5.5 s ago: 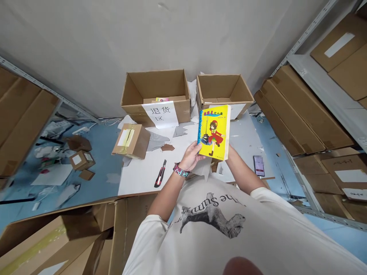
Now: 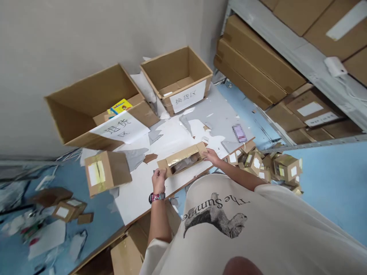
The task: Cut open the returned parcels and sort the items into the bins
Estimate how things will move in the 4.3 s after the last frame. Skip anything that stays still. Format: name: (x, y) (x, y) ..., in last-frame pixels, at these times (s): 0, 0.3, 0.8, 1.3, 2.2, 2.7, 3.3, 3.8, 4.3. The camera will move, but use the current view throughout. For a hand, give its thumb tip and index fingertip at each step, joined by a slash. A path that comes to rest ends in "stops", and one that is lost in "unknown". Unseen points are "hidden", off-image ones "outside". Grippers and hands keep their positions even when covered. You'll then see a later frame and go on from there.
opened cardboard box: (183, 160) (206, 133) (299, 134) (310, 145) hidden hidden hidden hidden hidden
white packing sheet: (183, 163) (210, 137) (294, 132) hidden hidden hidden hidden hidden hidden
small parcel with yellow tape and white label: (107, 172) (107, 172) (107, 172) (107, 172) (107, 172) (107, 172) (106, 173) (185, 153) (183, 151)
left hand: (165, 167)/(164, 170) (184, 135)/(181, 138) (280, 124)/(276, 122) (298, 128)/(292, 125) (184, 183)/(182, 179) (144, 212)/(138, 208) (119, 182)/(97, 182) (183, 173)/(175, 153) (172, 164)/(170, 159)
right hand: (200, 152)/(201, 152) (229, 133)/(227, 136) (334, 146)/(322, 151) unknown

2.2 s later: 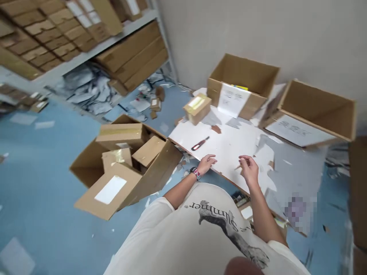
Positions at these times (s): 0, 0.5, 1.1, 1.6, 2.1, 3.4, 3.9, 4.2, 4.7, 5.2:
small parcel with yellow tape and white label: (198, 108) (198, 108) (195, 105) (238, 150) (238, 147) (233, 152) (233, 155) (234, 155) (230, 156) (234, 151)
red and black utility knife: (200, 144) (200, 144) (200, 144) (200, 144) (200, 144) (200, 144) (200, 144) (200, 144) (200, 144) (199, 135)
left hand: (216, 160)/(216, 157) (185, 140)/(184, 135) (193, 115)/(188, 103) (222, 156)/(234, 141) (225, 143)/(225, 140) (221, 145)/(220, 145) (224, 147)/(223, 146) (221, 146)/(220, 147) (216, 146)/(215, 148) (206, 137)/(204, 139)
right hand: (242, 158)/(240, 158) (182, 135)/(183, 136) (215, 140)/(215, 141) (251, 151)/(253, 152) (251, 158)/(253, 153) (244, 163)/(250, 154) (243, 165)/(246, 161) (254, 169)/(251, 166) (248, 164)/(243, 163) (252, 161)/(254, 159)

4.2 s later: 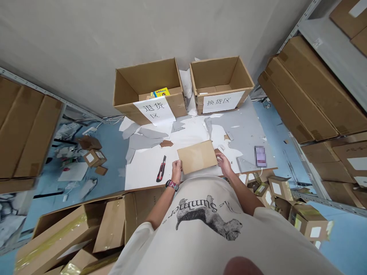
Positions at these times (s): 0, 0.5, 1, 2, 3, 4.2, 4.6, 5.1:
red and black utility knife: (161, 169) (161, 169) (156, 164) (187, 152) (226, 151) (241, 155) (221, 158) (217, 155)
left hand: (180, 160)/(182, 159) (178, 162)/(179, 164) (164, 161)/(163, 163) (184, 160)/(181, 147) (184, 160)/(180, 146) (197, 154)/(198, 141) (203, 150)/(205, 142) (202, 148)/(204, 141)
right hand: (218, 156)/(215, 155) (212, 156)/(209, 156) (212, 152)/(213, 148) (191, 156)/(185, 153) (224, 154)/(219, 153) (240, 157)/(240, 153) (224, 163)/(220, 154) (222, 161)/(216, 153)

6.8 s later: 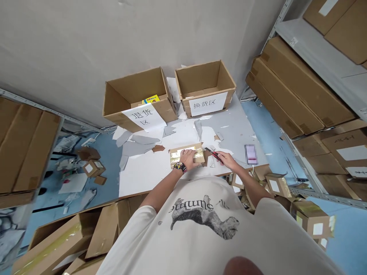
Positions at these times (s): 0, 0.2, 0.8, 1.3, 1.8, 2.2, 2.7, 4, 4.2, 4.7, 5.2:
red and black utility knife: (216, 156) (213, 154) (216, 156) (223, 155) (171, 160) (162, 161) (162, 170) (162, 164) (161, 161) (163, 158) (151, 155)
left hand: (200, 163)/(198, 154) (199, 164)/(198, 154) (198, 162)/(198, 154) (199, 158)/(197, 147) (174, 159)/(174, 155) (165, 164)/(167, 160) (165, 171)/(170, 167) (165, 167)/(170, 160) (161, 165)/(168, 159) (163, 162)/(170, 158) (154, 159)/(156, 152)
right hand: (218, 154)/(213, 154) (215, 153)/(210, 154) (213, 154)/(211, 157) (221, 152)/(218, 152) (186, 164)/(185, 160) (188, 165)/(186, 158) (187, 164)/(186, 161) (186, 152)/(183, 148) stops

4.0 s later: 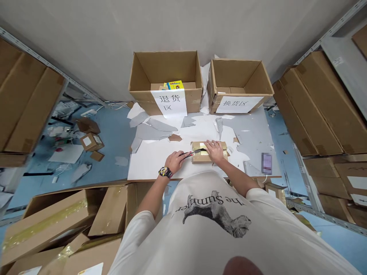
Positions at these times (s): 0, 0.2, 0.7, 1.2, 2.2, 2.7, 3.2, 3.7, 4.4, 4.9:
small parcel with yellow tape and white label: (209, 152) (209, 152) (210, 151) (208, 152) (207, 149) (203, 150) stops
red and black utility knife: (185, 155) (184, 153) (187, 149) (172, 144) (168, 157) (168, 157) (190, 152) (217, 146) (204, 150) (198, 147)
left hand: (183, 159)/(189, 153) (180, 156)/(187, 151) (182, 153)/(189, 150) (172, 148)/(173, 141) (195, 149)/(195, 146) (178, 160)/(179, 152) unknown
right hand: (206, 148)/(203, 143) (206, 148)/(203, 142) (206, 147)/(204, 143) (206, 147)/(204, 143) (223, 145)/(221, 145) (220, 152)/(216, 157) (212, 153)/(211, 150) (215, 148)/(215, 142) (209, 152)/(202, 147) (203, 151)/(198, 146)

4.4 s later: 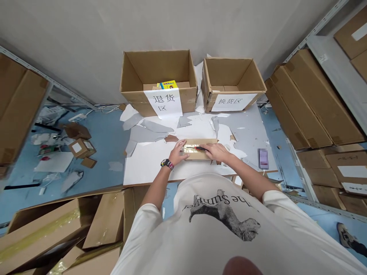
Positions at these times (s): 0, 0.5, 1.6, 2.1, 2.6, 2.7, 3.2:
red and black utility knife: (202, 149) (196, 146) (235, 148) (231, 156) (226, 151) (226, 150) (230, 148)
left hand: (189, 154)/(187, 140) (189, 155)/(187, 140) (187, 153)/(187, 141) (208, 149)/(211, 138) (209, 146)/(211, 138) stops
right hand: (207, 150)/(200, 145) (201, 150)/(195, 145) (237, 151)/(230, 146) (232, 161)/(227, 152) (228, 157)/(225, 149) (228, 157)/(225, 149) (230, 155)/(227, 146)

